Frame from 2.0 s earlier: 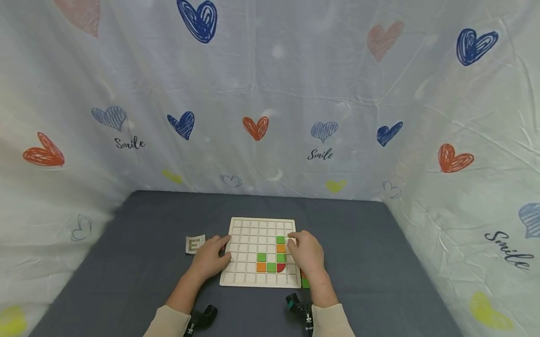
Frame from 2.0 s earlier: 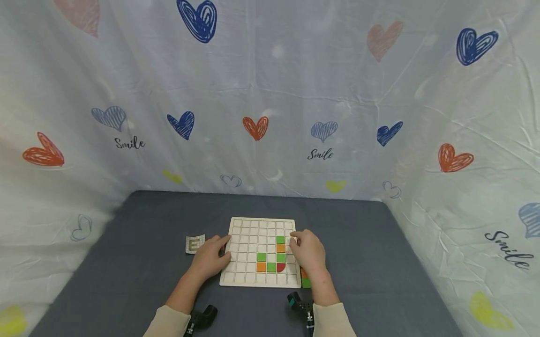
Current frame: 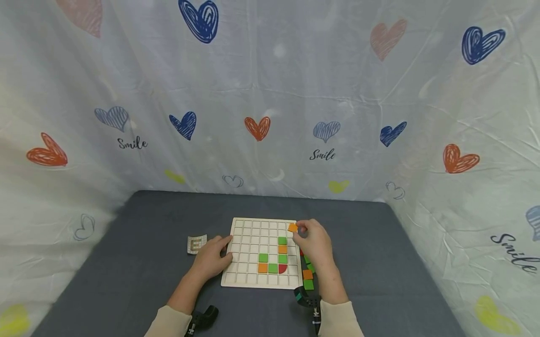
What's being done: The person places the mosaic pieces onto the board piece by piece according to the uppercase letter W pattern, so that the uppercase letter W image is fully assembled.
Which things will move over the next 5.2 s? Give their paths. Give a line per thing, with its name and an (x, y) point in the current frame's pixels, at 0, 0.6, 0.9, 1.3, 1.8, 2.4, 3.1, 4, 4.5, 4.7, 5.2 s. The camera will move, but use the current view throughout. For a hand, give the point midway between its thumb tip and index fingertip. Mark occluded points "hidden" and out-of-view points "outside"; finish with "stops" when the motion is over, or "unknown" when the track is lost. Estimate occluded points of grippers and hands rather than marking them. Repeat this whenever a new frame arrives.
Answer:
orange square tile: (293, 227) (271, 237) (264, 246) stops
green square tile: (306, 259) (306, 259) (306, 259) (306, 259) (306, 259) (307, 259) (309, 258) (315, 247) (301, 238) (287, 240) (256, 260)
right hand: (293, 231) (272, 240) (265, 248) (263, 254) (264, 250) (283, 240) (307, 259) (312, 252) (297, 241) (284, 244) (255, 262)

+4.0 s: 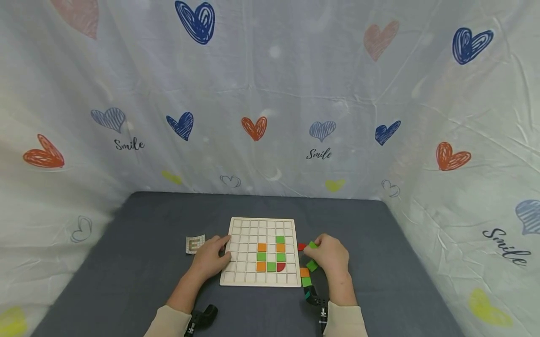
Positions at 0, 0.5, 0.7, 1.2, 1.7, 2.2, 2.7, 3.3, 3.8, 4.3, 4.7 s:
green square tile: (312, 245) (299, 237) (285, 239) (254, 259) (249, 265) stops
red quarter-circle tile: (302, 247) (302, 247) (302, 247) (302, 247) (302, 247) (302, 247) (302, 247) (303, 249) (304, 251) (296, 238) (267, 241)
right hand: (309, 250) (294, 239) (282, 242) (253, 261) (249, 270) (261, 257) (297, 245) (299, 252) (304, 254) (296, 242) (267, 244)

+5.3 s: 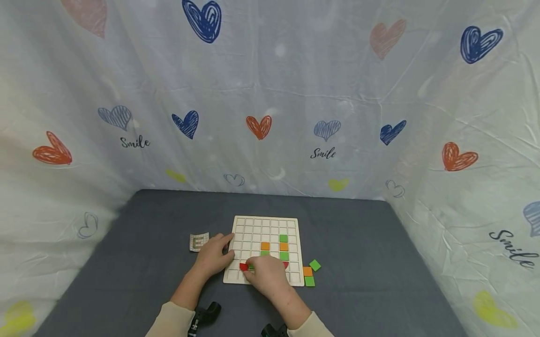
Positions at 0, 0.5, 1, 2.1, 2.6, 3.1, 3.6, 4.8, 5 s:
green square tile: (316, 266) (316, 266) (316, 266) (315, 265) (314, 255) (271, 244) (246, 254) stops
right hand: (242, 269) (241, 267) (261, 253) (315, 268) (312, 259) (269, 247) (244, 255) (262, 256) (281, 257)

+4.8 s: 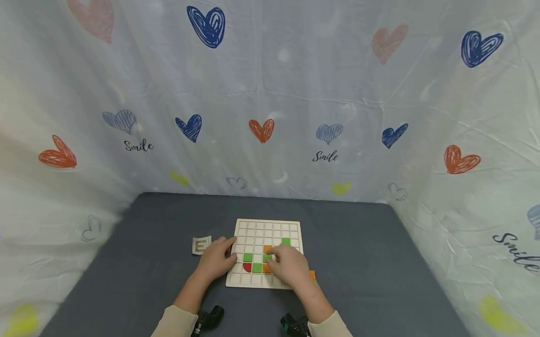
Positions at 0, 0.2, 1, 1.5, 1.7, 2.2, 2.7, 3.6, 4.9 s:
orange square tile: (312, 274) (312, 273) (309, 270) (311, 263) (310, 256) (280, 247) (251, 248) stops
right hand: (264, 259) (283, 260) (314, 271) (313, 267) (311, 261) (282, 250) (253, 251) (256, 248) (309, 286)

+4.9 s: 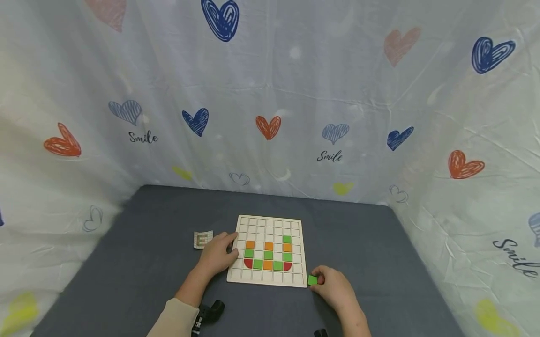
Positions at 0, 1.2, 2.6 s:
green square tile: (312, 280) (288, 258) hidden
right hand: (310, 283) (285, 261) unknown

